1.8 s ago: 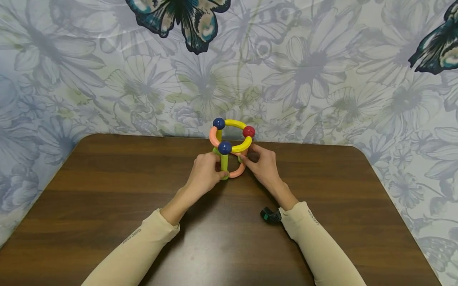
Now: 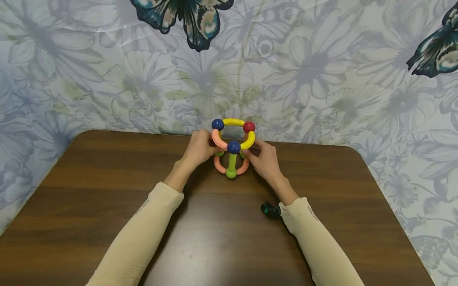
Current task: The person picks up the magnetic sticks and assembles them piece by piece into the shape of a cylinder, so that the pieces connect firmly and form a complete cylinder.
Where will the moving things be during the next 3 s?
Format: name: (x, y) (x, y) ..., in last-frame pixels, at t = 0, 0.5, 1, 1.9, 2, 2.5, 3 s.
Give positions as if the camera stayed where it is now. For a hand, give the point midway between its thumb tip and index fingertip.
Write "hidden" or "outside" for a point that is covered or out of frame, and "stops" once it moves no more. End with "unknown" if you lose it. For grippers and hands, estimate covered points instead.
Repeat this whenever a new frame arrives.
colorful magnetic stick and ball cylinder: (233, 148) (232, 148) (233, 148) (233, 148) (233, 149) (239, 159) (241, 161)
left hand: (217, 149) (213, 130) (215, 130) (214, 131) (214, 133) (223, 152) (224, 157)
right hand: (238, 145) (242, 132) (243, 132) (244, 130) (246, 130) (245, 135) (247, 135)

